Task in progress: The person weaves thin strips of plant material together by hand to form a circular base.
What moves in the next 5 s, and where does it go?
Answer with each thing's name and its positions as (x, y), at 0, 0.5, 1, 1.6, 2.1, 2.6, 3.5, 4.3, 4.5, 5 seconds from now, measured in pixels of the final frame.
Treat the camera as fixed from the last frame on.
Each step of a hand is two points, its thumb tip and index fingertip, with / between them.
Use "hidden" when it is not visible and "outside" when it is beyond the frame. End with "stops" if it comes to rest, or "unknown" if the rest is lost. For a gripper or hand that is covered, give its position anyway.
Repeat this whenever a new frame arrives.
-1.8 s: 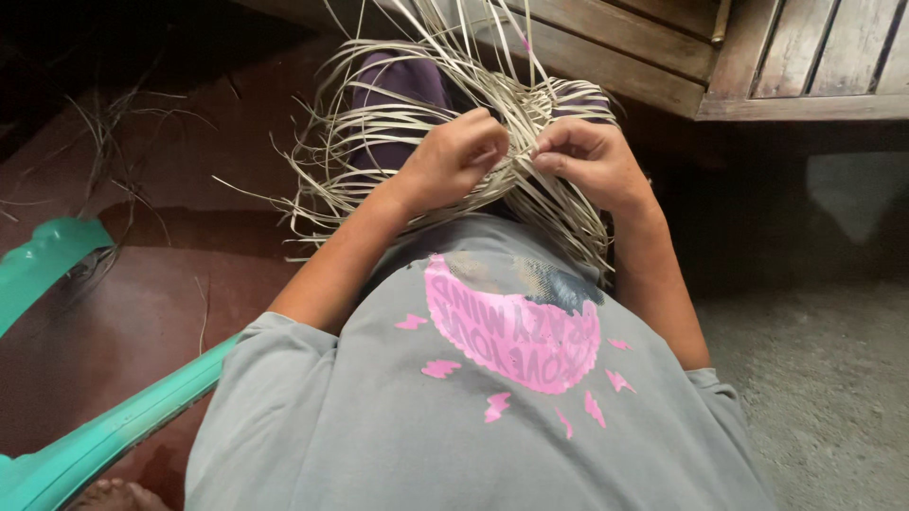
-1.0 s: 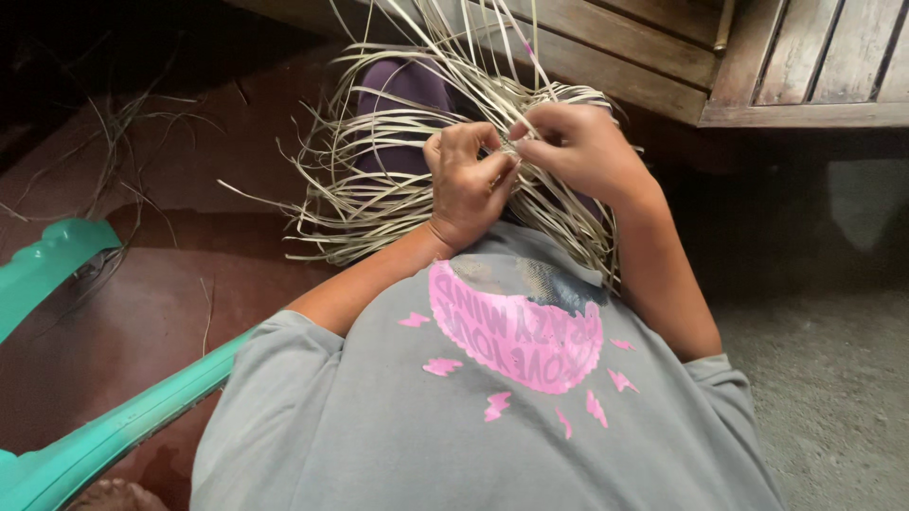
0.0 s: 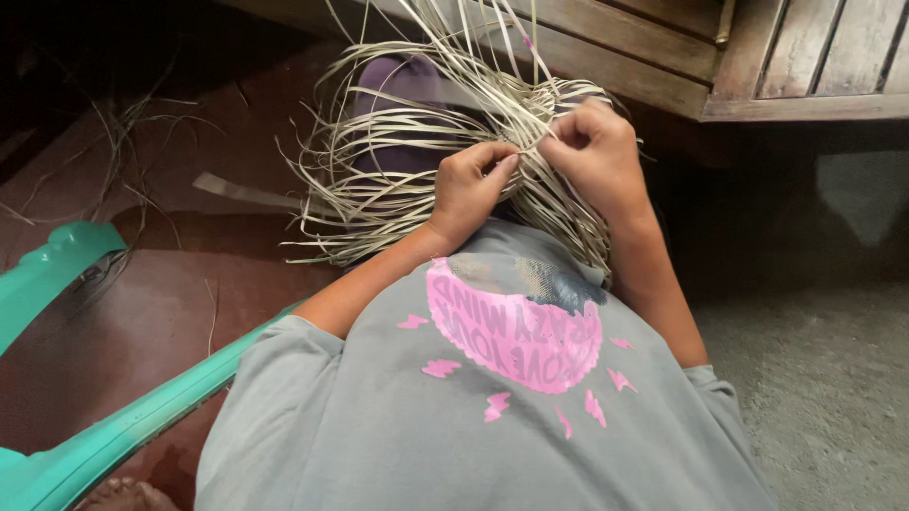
left hand: (515, 159)/(520, 154) (515, 163)/(511, 162) (520, 159)/(523, 155) (525, 158)/(518, 163) (526, 155)/(522, 150) (526, 155)/(524, 156) (539, 165)/(521, 170) (530, 155)/(531, 153) stops
right hand: (539, 148)/(546, 142) (597, 149)/(600, 143) (564, 168)/(564, 175) (543, 117)/(547, 99) (542, 181)/(548, 175) (535, 175)/(553, 170) (517, 125)/(528, 129) (551, 182)/(555, 174) (534, 145)/(539, 138) (537, 124)/(544, 128)

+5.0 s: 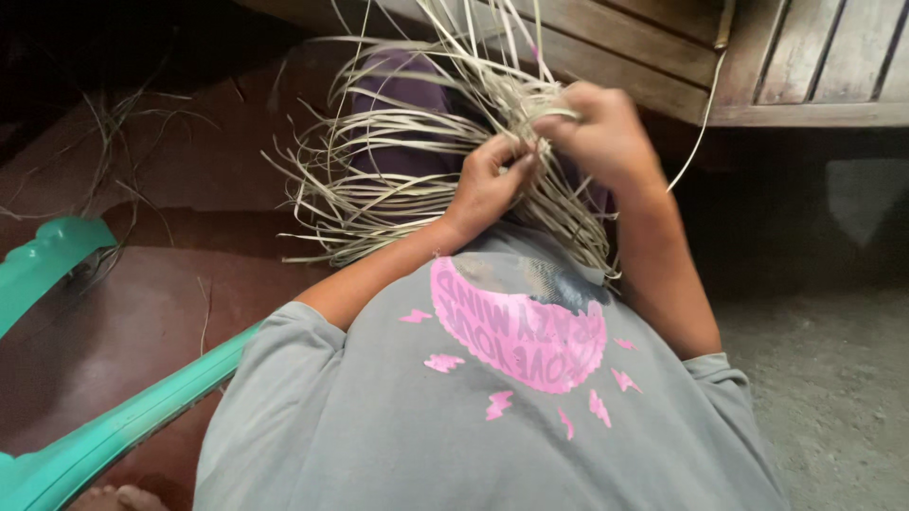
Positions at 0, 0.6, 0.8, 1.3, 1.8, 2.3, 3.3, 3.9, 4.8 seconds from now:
right hand: (539, 127)/(546, 131) (547, 185)/(568, 179) (540, 151)/(554, 154) (540, 127)/(553, 132) (559, 170)/(578, 161) (539, 147)/(548, 138) (568, 143)/(561, 131) (562, 144)/(574, 143) (572, 127)/(588, 83)

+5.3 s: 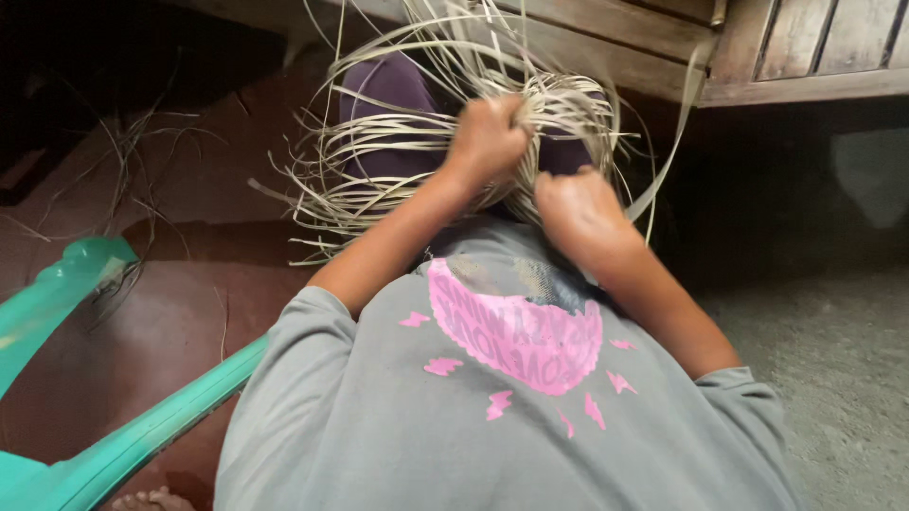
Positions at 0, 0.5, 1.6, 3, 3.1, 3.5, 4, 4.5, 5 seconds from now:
woven straw piece with loose strips: (528, 131) (517, 136) (527, 130) (522, 133) (519, 130) (518, 133) (514, 143) stops
right hand: (551, 197)/(551, 197) (541, 220)/(565, 186) (523, 206)/(538, 198) (553, 132)/(544, 121) (544, 132)/(537, 122) (537, 123)/(543, 117) (526, 140)/(517, 134) (534, 120)/(540, 118) (531, 121)/(535, 121)

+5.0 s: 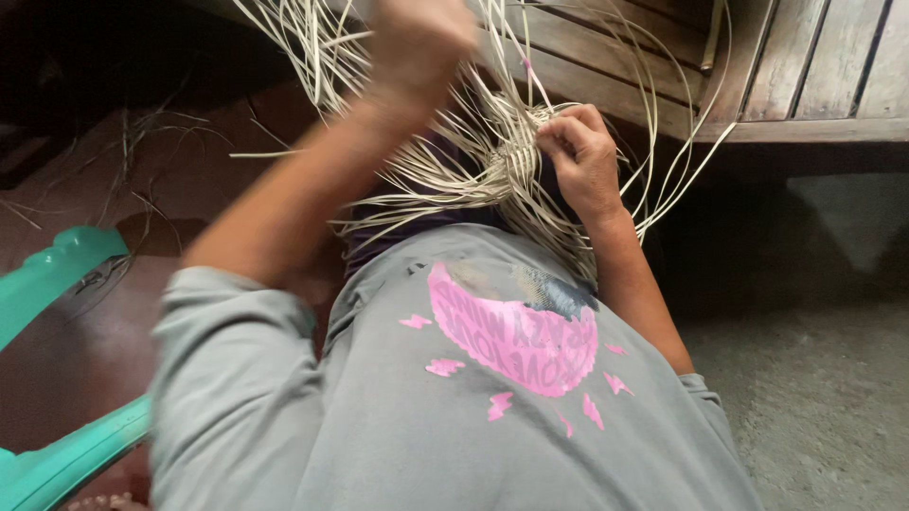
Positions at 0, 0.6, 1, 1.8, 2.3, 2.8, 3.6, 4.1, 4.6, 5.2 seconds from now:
left hand: (437, 42)/(462, 58) (186, 62)/(216, 73) (511, 158)/(505, 159) (525, 173)/(522, 167) (523, 175)/(521, 168) (528, 188)/(524, 183) (513, 182)/(520, 182) (517, 182)/(520, 183) (521, 183)/(521, 182) (519, 178)/(518, 174)
right hand: (536, 136)/(540, 137) (524, 151)/(528, 147) (518, 150)/(521, 146) (560, 177)/(555, 183) (544, 170)/(552, 177) (531, 195)/(543, 195) (744, 268)/(752, 263) (517, 170)/(523, 159) (531, 213)/(535, 202) (533, 201)/(540, 194)

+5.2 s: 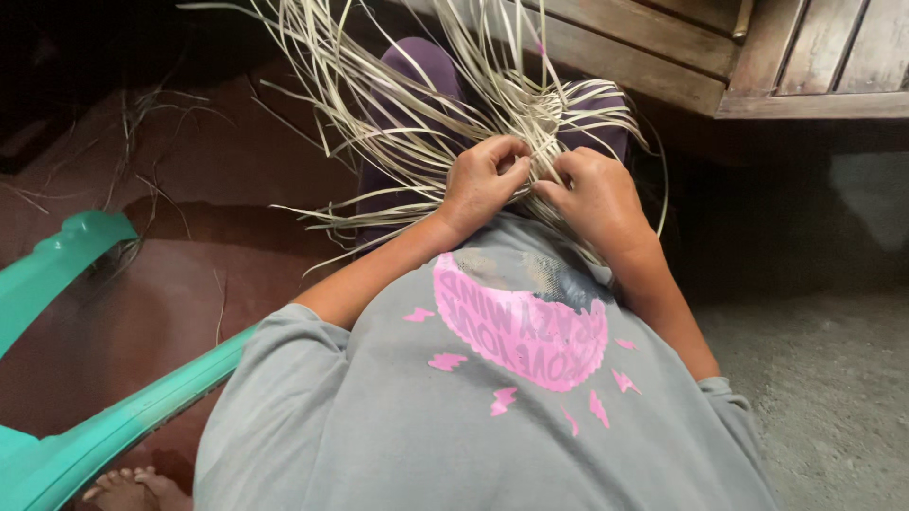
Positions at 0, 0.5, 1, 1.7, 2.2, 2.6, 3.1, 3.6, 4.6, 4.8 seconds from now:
left hand: (528, 162)/(528, 157) (533, 166)/(531, 164) (532, 158)/(533, 157) (538, 157)/(535, 160) (537, 155)/(532, 155) (546, 158)/(534, 156) (539, 158)/(534, 168) (545, 150)/(541, 150) (547, 149)/(539, 150) (545, 150)/(548, 143)
right hand: (543, 186)/(551, 178) (542, 185)/(558, 177) (544, 174)/(549, 176) (553, 153)/(563, 154) (558, 183)/(566, 194) (553, 149)/(550, 138) (545, 127)/(545, 129) (560, 162)/(570, 144) (571, 123)/(575, 116) (551, 132)/(552, 118)

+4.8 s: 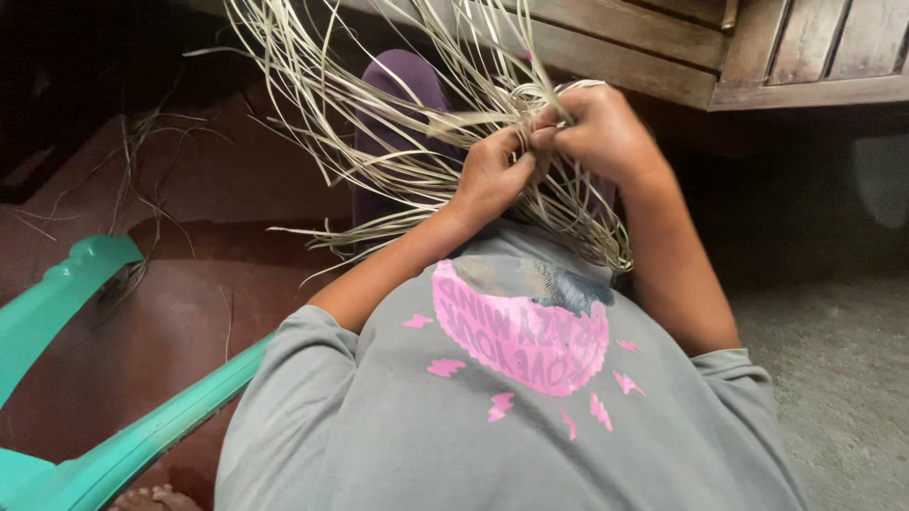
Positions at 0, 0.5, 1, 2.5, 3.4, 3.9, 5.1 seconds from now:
right hand: (540, 134)/(540, 121) (565, 163)/(574, 146) (547, 151)/(550, 152) (552, 159)/(549, 146) (550, 122)/(561, 118) (533, 122)/(539, 116) (547, 153)/(549, 154)

